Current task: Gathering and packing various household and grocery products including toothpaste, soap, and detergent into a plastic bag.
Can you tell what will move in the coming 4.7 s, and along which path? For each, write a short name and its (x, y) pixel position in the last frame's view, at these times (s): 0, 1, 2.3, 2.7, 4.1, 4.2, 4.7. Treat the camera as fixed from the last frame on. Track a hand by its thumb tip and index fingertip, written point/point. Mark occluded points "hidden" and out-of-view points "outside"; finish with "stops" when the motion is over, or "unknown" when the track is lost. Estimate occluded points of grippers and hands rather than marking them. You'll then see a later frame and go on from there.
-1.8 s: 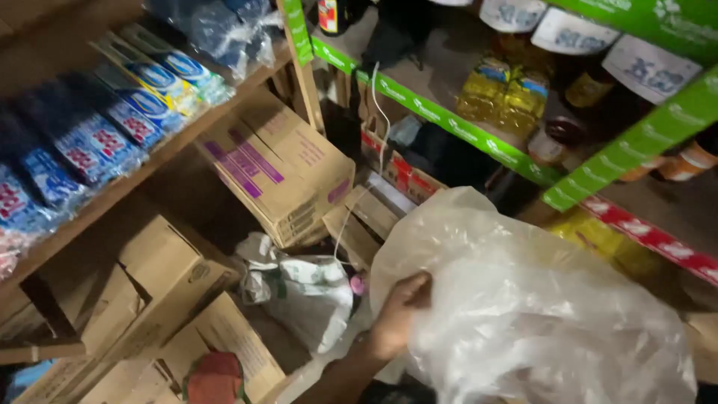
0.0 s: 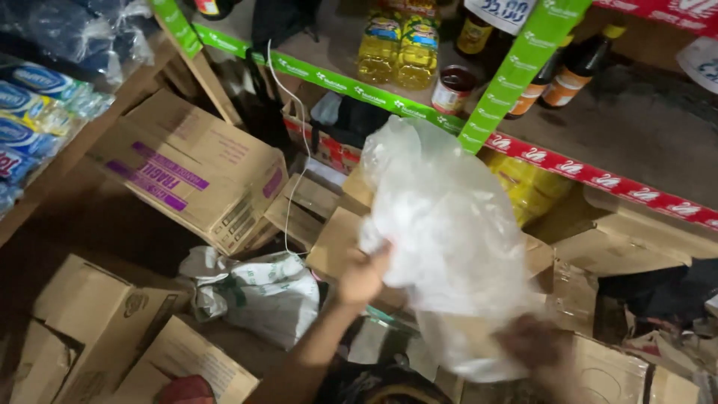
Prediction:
translucent white plastic bag: (449, 247) (468, 281) (448, 262) (446, 275) (452, 324) (456, 318) (453, 255)
left hand: (394, 253)/(397, 240) (370, 308)/(394, 288) (343, 305)/(340, 263) (362, 304)/(368, 283) (312, 243)/(329, 250) (314, 238)/(328, 248) (374, 206)/(373, 182)

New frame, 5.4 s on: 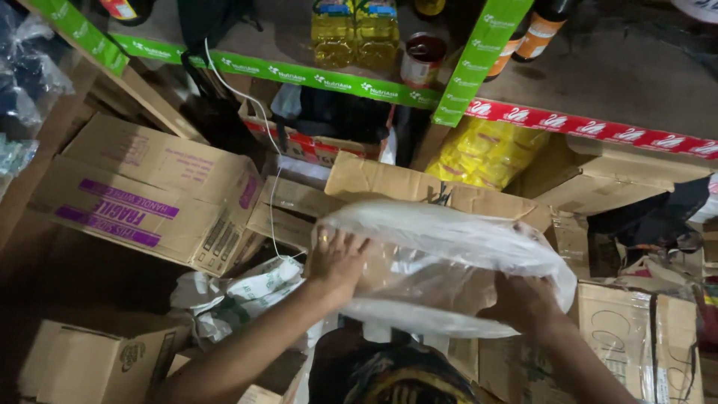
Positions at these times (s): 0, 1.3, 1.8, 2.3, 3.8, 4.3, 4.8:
translucent white plastic bag: (443, 269) (434, 248) (435, 244) (453, 245) (434, 264) stops
left hand: (355, 273)/(372, 234) (406, 239)/(411, 202) (411, 262)/(417, 199) (442, 265)/(447, 211) (265, 264)/(260, 252) (77, 235)/(86, 231) (54, 198)/(36, 182)
right hand: (473, 322)/(493, 271) (460, 266)/(467, 213) (450, 279)/(457, 218) (466, 270)/(465, 223) (345, 263)/(338, 247) (171, 244)/(161, 239) (43, 163)/(47, 154)

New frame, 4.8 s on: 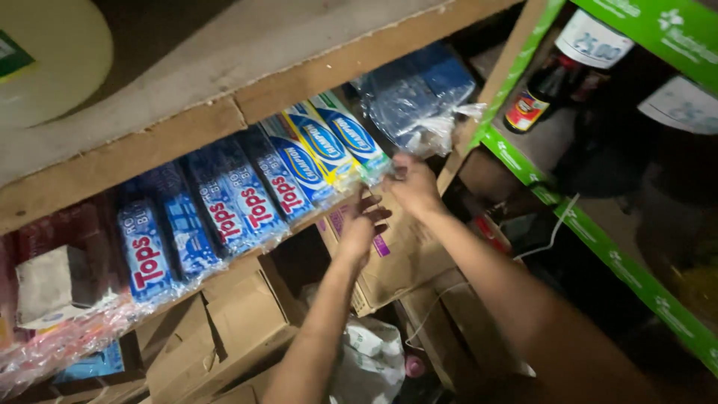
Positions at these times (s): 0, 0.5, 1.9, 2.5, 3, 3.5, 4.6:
green Champion detergent bar: (348, 130) (358, 129) (399, 187) (538, 279) outside outside outside
left hand: (377, 211)/(368, 185) (414, 202)/(384, 168) (383, 172)/(398, 167) (579, 337)/(558, 289) outside outside outside
right hand: (383, 176)/(384, 167) (364, 175)/(381, 146) (437, 247)/(458, 236) (579, 393)/(636, 353) outside outside outside

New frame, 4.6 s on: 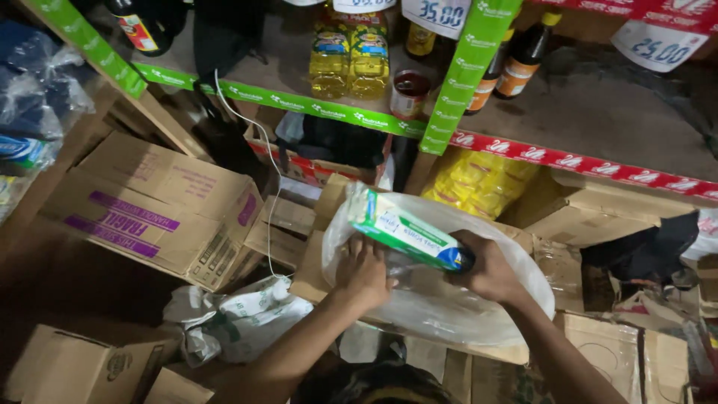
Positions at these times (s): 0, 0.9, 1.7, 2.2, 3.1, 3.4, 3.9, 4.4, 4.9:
green Champion detergent bar: (408, 232) (412, 245) (426, 246) (427, 246) (435, 251) stops
left hand: (395, 282)/(380, 234) (382, 273)/(364, 259) (366, 243)/(378, 222) (368, 237)/(378, 218) (389, 286)/(395, 260) (373, 309)/(375, 292) (275, 250)/(287, 230) (66, 238)/(61, 226) (51, 228)/(3, 213)
right hand: (449, 279)/(447, 242) (441, 277)/(441, 234) (465, 276)/(472, 241) (468, 279)/(475, 240) (433, 321)/(430, 284) unknown

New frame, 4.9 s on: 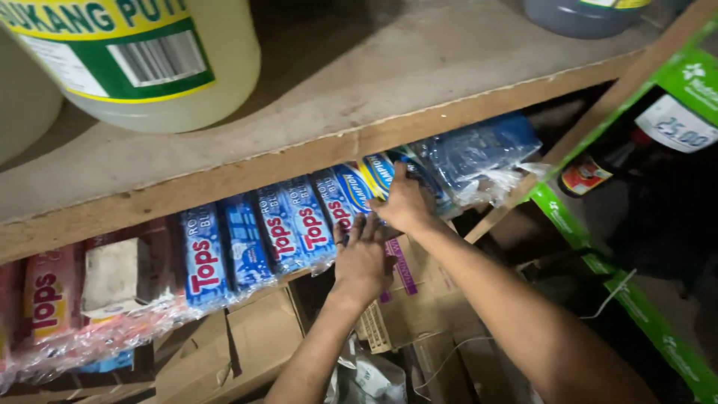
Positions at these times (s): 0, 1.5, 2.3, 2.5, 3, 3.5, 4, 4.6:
yellow Champion detergent bar: (379, 174) (475, 300) outside outside outside outside outside outside
left hand: (392, 263)/(376, 222) (482, 307)/(487, 297) outside outside outside outside outside outside
right hand: (369, 202)/(400, 167) outside/(579, 378) outside outside outside outside outside outside

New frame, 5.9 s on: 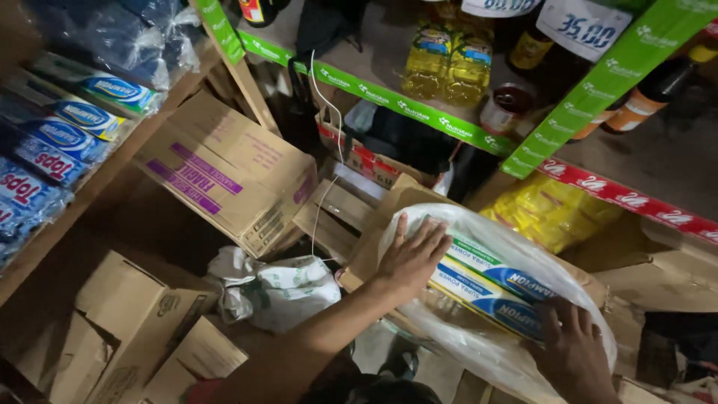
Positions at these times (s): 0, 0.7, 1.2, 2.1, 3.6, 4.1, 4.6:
left hand: (436, 258)/(448, 236) (337, 275)/(333, 240) (215, 287)/(212, 269) (234, 331)/(231, 320) outside outside outside
right hand: (525, 347)/(541, 302) (399, 290)/(394, 256) (282, 288)/(280, 262) (291, 352)/(284, 330) (58, 397)/(66, 380) (95, 389)/(101, 371) (125, 378)/(128, 365)

